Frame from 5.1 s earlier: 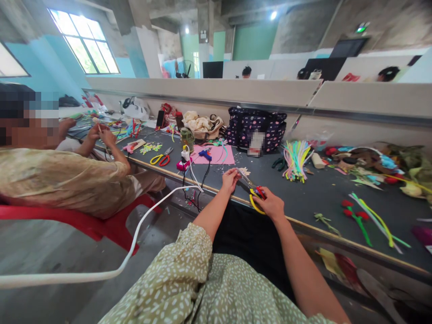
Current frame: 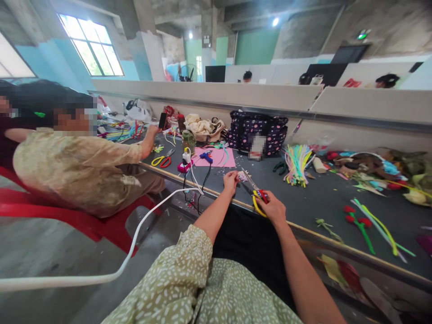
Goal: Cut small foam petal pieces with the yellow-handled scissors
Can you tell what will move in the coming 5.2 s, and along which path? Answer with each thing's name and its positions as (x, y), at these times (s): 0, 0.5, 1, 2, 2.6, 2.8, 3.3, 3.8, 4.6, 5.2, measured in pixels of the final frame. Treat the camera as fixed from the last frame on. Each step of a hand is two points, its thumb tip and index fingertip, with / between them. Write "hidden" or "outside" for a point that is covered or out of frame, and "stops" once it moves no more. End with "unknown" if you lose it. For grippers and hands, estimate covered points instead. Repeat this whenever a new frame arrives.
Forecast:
scissors with yellow and red handles: (256, 191) (252, 193) (270, 187) (271, 186) (269, 187) (268, 187) (262, 189) (256, 190) (254, 192) (252, 194)
small lilac foam petal piece: hidden hidden hidden hidden (255, 193) (252, 192) (242, 175) (240, 175) stops
left hand: (239, 170)/(238, 172) (234, 167)/(235, 173) (245, 174)/(244, 179) (248, 179)/(245, 181) (256, 194)/(251, 190) (253, 191)/(250, 190) (242, 175)/(240, 173) (239, 171)/(238, 171) stops
right hand: (256, 197)/(261, 192) (254, 200)/(260, 192) (268, 194)/(271, 190) (268, 193)/(272, 190) (267, 194)/(270, 190) (266, 195)/(270, 190) (262, 197)/(266, 190) (257, 199)/(262, 191) (255, 200)/(260, 193) (254, 201)/(259, 192)

